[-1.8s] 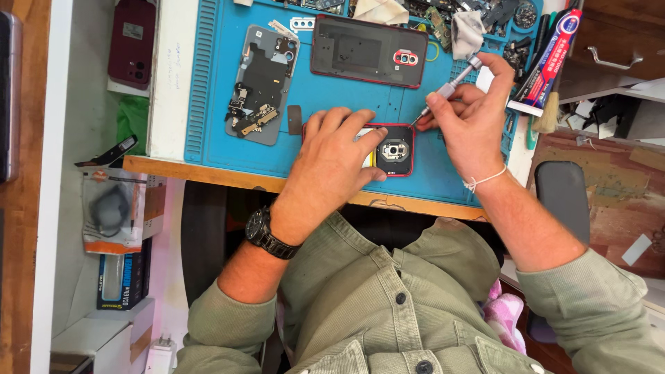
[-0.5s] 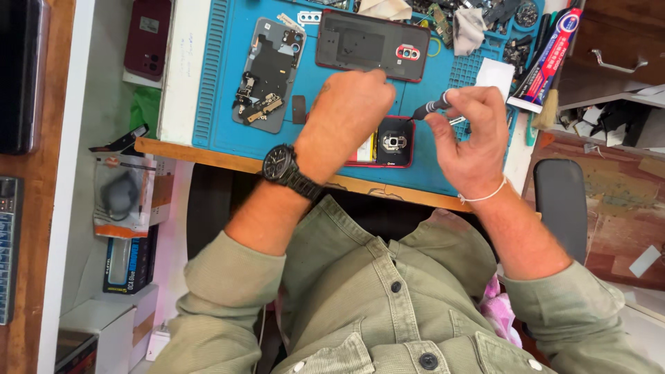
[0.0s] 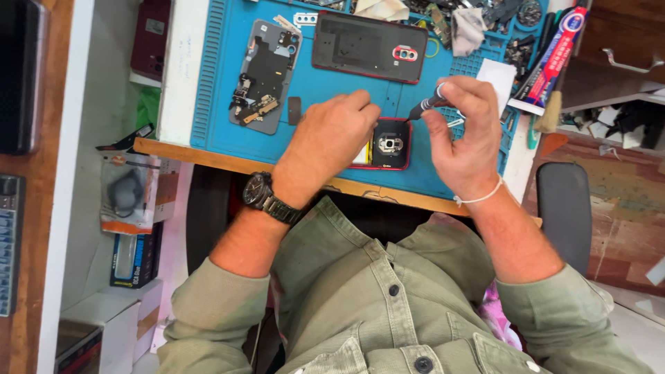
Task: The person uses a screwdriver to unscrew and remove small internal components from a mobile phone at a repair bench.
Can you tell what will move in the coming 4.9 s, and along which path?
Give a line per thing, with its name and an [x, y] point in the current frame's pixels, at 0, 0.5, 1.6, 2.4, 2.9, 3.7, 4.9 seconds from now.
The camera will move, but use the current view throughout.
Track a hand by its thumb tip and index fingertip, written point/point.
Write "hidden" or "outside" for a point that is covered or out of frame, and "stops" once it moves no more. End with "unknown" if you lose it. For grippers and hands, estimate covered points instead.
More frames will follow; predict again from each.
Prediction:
silver precision screwdriver: [429, 103] [424, 102] [414, 83] [397, 118] [398, 108] [416, 106] [409, 104]
left hand: [371, 125]/[367, 122] [364, 130]/[364, 129] [366, 126]/[361, 120] [385, 96]/[382, 93] [372, 143]/[363, 140] [371, 152]/[370, 137] [365, 150]/[365, 143]
right hand: [425, 112]/[448, 90] [418, 114]/[440, 84] [397, 109]/[441, 58] [397, 125]/[411, 109] [400, 121]/[414, 98] [401, 130]/[444, 78] [394, 128]/[435, 74]

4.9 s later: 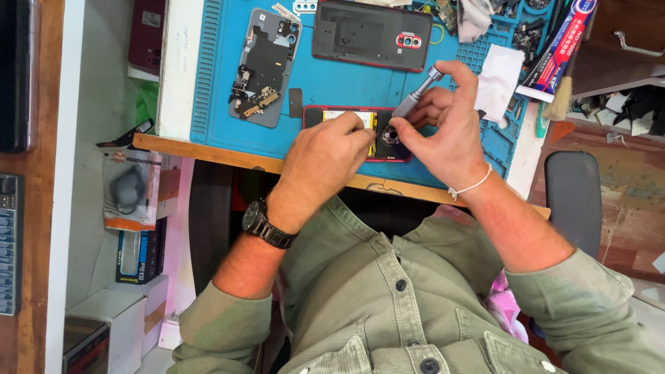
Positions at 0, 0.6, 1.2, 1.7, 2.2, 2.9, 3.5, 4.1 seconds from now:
silver precision screwdriver: [414, 98] [414, 95] [414, 96] [410, 107] [396, 130] [396, 128] [399, 110] outside
left hand: [368, 146]/[367, 139] [369, 146]/[368, 140] [370, 147]/[366, 143] [368, 146]/[366, 142] [352, 82]/[348, 82] [342, 40]/[345, 36] [344, 46]/[330, 29] [339, 67]/[324, 62]
right hand: [398, 123]/[440, 66] [397, 119]/[441, 67] [397, 121]/[440, 66] [393, 130]/[431, 81] [390, 142]/[404, 123] [395, 139]/[410, 116] [390, 130]/[413, 82] [396, 10]/outside

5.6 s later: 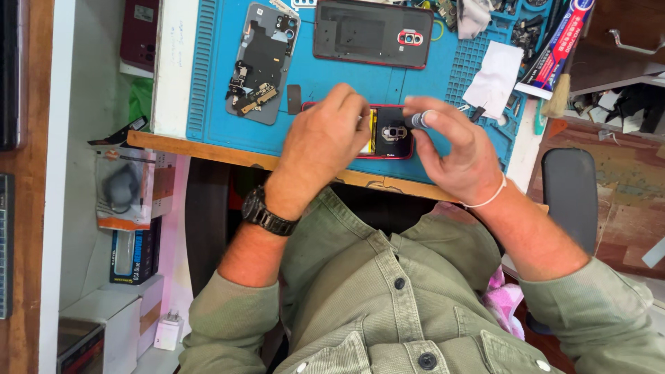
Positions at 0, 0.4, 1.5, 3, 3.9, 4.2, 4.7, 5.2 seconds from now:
silver precision screwdriver: [419, 121] [426, 112] [431, 109] [425, 90] [411, 110] [414, 116] stops
left hand: [368, 118]/[359, 113] [389, 126]/[381, 122] [384, 120]/[371, 117] [373, 112]/[370, 105] [376, 111]/[368, 105] [373, 113]/[361, 114] [372, 153]/[369, 146] [377, 163]/[379, 159]
right hand: [415, 130]/[431, 110] [425, 124]/[447, 105] [425, 121]/[450, 94] [410, 115]/[456, 66] [400, 126]/[431, 93] [405, 125]/[424, 106] stops

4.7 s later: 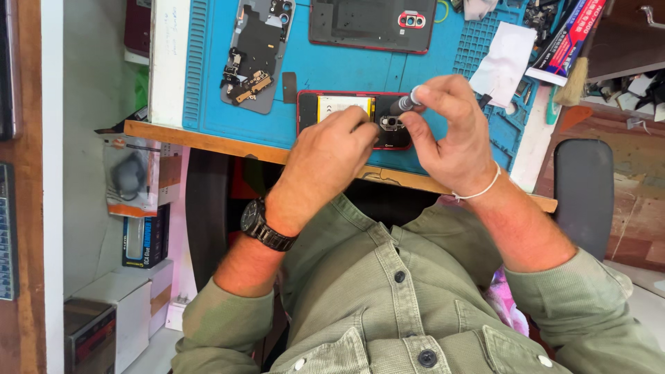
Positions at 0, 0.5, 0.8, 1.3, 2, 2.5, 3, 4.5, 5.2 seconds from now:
silver precision screwdriver: [406, 102] [408, 102] [407, 100] [410, 96] [424, 110] [423, 105] [421, 103] [400, 146] [403, 143]
left hand: [370, 141]/[366, 134] [376, 152]/[378, 148] [374, 156]/[374, 154] [366, 149]/[370, 145] [369, 121]/[359, 117] [369, 120]/[357, 116] [367, 119]/[357, 117] [362, 109]/[356, 105] [386, 73]/[383, 71]
right hand: [406, 114]/[422, 90] [405, 113]/[425, 88] [406, 112]/[423, 86] [405, 112]/[425, 78] [405, 138]/[448, 83] [407, 128]/[449, 74] [406, 123]/[449, 70] [402, 148]/[413, 138] [404, 149]/[419, 133]

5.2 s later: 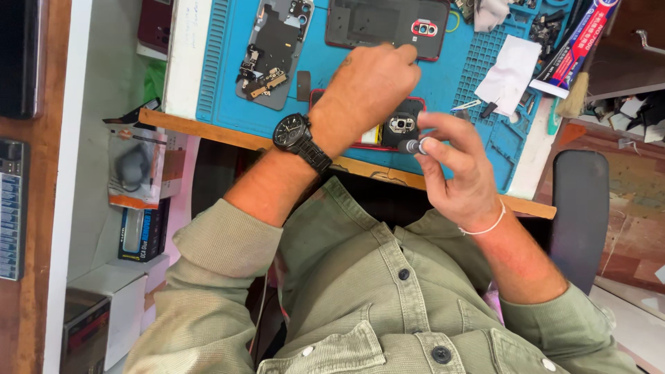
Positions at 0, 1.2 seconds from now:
left hand: [398, 82]/[395, 80] [379, 147]/[375, 147]

